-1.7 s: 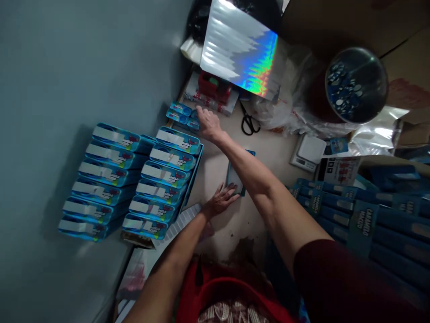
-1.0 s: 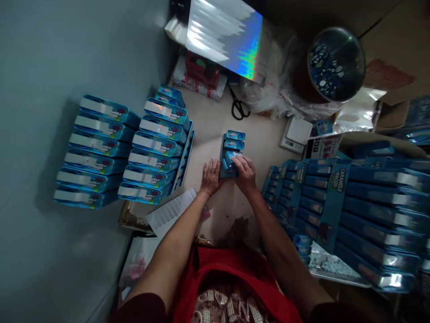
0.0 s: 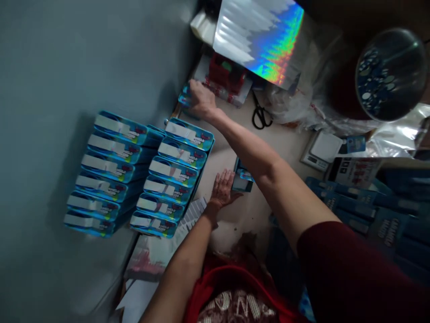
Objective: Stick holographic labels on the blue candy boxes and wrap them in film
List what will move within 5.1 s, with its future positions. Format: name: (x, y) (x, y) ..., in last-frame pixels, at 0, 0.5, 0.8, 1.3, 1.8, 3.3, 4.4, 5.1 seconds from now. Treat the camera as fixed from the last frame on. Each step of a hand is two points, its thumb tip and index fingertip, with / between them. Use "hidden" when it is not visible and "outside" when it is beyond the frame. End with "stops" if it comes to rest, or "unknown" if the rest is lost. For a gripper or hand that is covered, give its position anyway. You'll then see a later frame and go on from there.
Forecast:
bunch of blue candy boxes: (243, 171) (243, 171) (243, 171) (243, 171) (243, 171) (252, 227) (250, 221) (250, 221)
bunch of blue candy boxes: (218, 153) (252, 211) (243, 190) (246, 182) (245, 177) (248, 249) (241, 258) (241, 258)
blue cardboard display tray: (242, 181) (242, 181) (242, 181) (242, 181) (242, 181) (245, 249) (227, 295) (227, 295)
holographic label sheet with white backing: (188, 222) (188, 222) (188, 222) (188, 222) (188, 222) (188, 222) (184, 231) (178, 249)
left hand: (242, 195)/(233, 174) (233, 186)/(232, 171) (231, 186)/(232, 172) (232, 187)/(233, 172) (239, 189)/(233, 172) (240, 226)/(237, 215) (160, 241)/(153, 240) (156, 264)/(155, 244)

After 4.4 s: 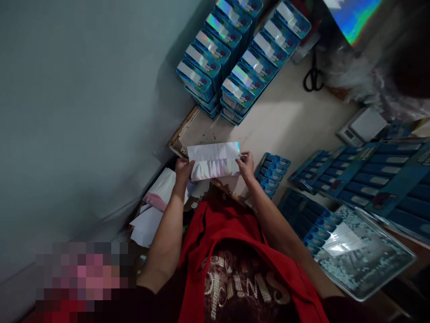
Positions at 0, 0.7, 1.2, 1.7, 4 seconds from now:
holographic label sheet with white backing: (214, 161) (216, 159) (213, 167) (218, 173) hidden
left hand: (193, 161)/(187, 160) (198, 163)/(196, 154) (195, 152)/(193, 154) (211, 157)/(209, 157) unknown
right hand: (236, 159)/(239, 154) (236, 169)/(236, 158) (236, 154)/(236, 154) (220, 156)/(220, 158) (208, 165)/(208, 166)

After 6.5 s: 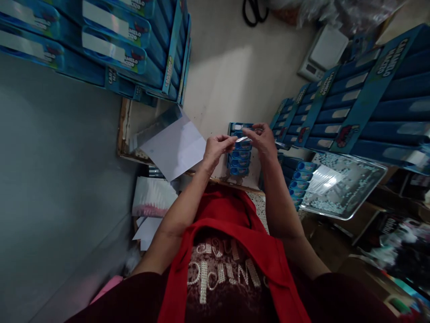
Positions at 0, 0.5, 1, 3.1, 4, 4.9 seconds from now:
holographic label strip: hidden hidden hidden (172, 161) (235, 149) (237, 146)
left hand: (241, 135)/(233, 141) (231, 136)/(227, 139) (232, 135)/(227, 137) (145, 149)/(140, 145) (230, 147)/(227, 151) (227, 143)/(224, 145)
right hand: (242, 129)/(252, 128) (244, 134)/(253, 130) (245, 135)/(253, 130) (173, 163)/(173, 162) (243, 147)/(244, 151) (249, 141)/(256, 147)

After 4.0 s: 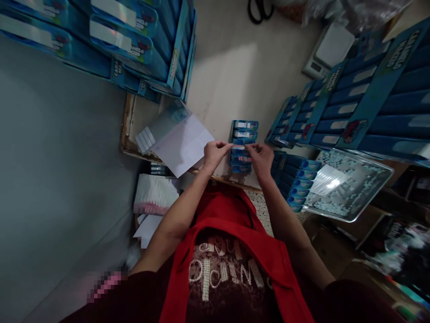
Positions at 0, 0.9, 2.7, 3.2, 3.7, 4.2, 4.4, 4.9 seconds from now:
holographic label strip: hidden hidden hidden hidden hidden (182, 161) (206, 167) (230, 165)
left hand: (233, 144)/(230, 148) (230, 141)/(226, 142) (167, 129)/(168, 130) (157, 139)/(153, 138) (155, 145)/(158, 143) (149, 137)/(140, 129) (188, 146)/(193, 149) (226, 163)/(224, 165)
right hand: (247, 145)/(247, 148) (252, 138)/(260, 144) (253, 146)/(262, 146) (201, 151)/(200, 149) (165, 142)/(155, 137) (182, 165)/(186, 168) (211, 168)/(214, 171) (237, 164)/(237, 167)

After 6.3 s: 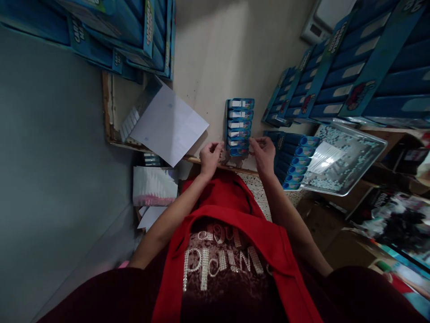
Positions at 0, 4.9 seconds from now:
holographic label sheet with white backing: (167, 122) (207, 189)
left hand: (225, 140)/(222, 145) (197, 187)/(189, 174)
right hand: (250, 138)/(255, 142) (236, 137)/(237, 123)

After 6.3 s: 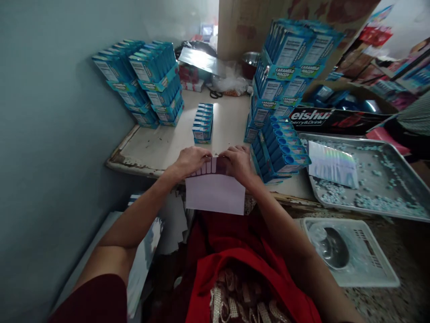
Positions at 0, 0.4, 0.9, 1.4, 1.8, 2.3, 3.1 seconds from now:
holographic label sheet with white backing: (215, 185) (216, 179) (212, 169) stops
holographic label strip: hidden hidden (217, 155) (263, 117) (272, 117) (270, 121) (280, 112)
left hand: (207, 158)/(211, 158) (210, 153)/(212, 156) (207, 151)/(209, 153) (252, 104)/(251, 130) (272, 111)/(263, 120) (265, 117)/(262, 120) (278, 114)/(269, 121)
right hand: (222, 156)/(218, 159) (223, 160)/(217, 152) (221, 157)/(219, 160) (275, 104)/(275, 118) (285, 109)/(282, 122) (279, 116)/(277, 124) (291, 99)/(300, 111)

